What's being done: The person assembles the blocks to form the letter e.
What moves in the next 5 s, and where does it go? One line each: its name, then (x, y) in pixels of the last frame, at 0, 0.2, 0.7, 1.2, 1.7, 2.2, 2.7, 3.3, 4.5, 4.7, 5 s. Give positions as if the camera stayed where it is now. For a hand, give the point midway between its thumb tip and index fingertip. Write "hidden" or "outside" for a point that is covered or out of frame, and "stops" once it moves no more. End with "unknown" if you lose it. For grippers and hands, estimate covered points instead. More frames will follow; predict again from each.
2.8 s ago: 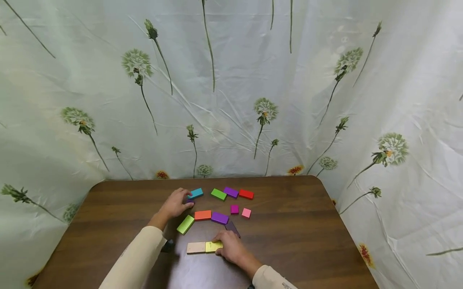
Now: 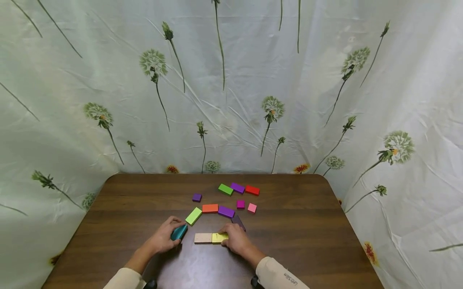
right hand: (218, 240) (217, 240) (217, 241) (217, 241) (217, 241) (217, 241) (217, 241) (217, 241) (218, 242) (216, 241) (211, 225)

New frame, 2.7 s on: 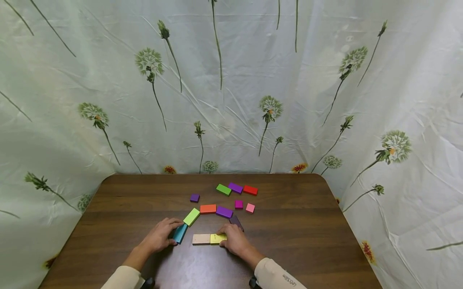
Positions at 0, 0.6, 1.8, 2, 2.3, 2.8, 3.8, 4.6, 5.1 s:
small dark purple square block: (195, 197) (195, 197) (195, 197) (195, 197) (195, 197) (195, 197) (193, 200) (191, 225) (186, 237)
right hand: (215, 241) (215, 242) (216, 242) (214, 242) (209, 225) (195, 199) (190, 201) (187, 229) (184, 240)

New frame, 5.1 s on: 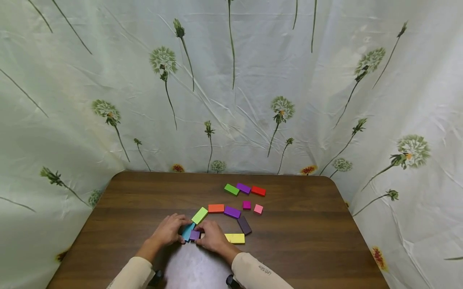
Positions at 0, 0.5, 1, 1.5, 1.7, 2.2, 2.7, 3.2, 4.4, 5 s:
right hand: (192, 238) (193, 240) (194, 242) (193, 242) (196, 241) (216, 239) (220, 243) stops

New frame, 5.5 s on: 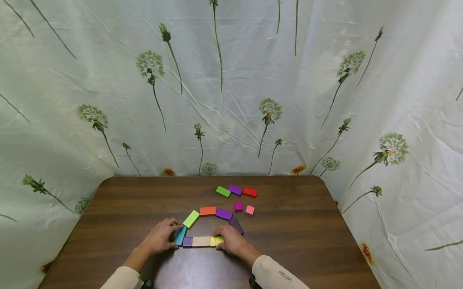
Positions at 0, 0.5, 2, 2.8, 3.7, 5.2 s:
green rectangular block: (223, 192) (223, 192) (224, 191) (197, 195) (176, 256) (178, 257)
left hand: (177, 239) (180, 236) (222, 193) (195, 199) (176, 261) (172, 262)

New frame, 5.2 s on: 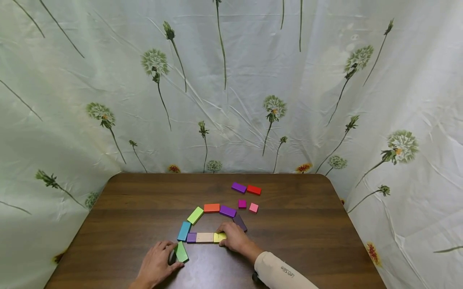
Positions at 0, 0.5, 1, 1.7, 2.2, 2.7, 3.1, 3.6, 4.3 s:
right hand: (215, 241) (215, 241) (215, 241) (215, 241) (215, 242) (215, 241) (215, 242) (215, 242) (234, 193)

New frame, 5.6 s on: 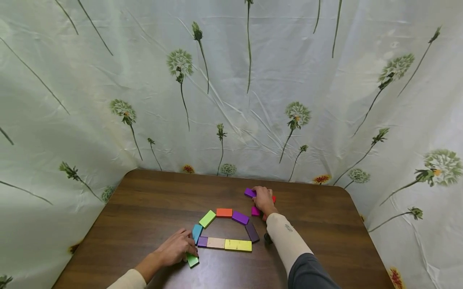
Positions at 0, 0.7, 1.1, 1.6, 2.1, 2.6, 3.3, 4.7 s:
purple rectangular block: (251, 193) (250, 204) (243, 222) (226, 247) (208, 272) (202, 274) stops
right hand: (251, 195) (248, 206) (241, 225) (223, 250) (205, 275) (199, 279) (198, 279) (248, 211)

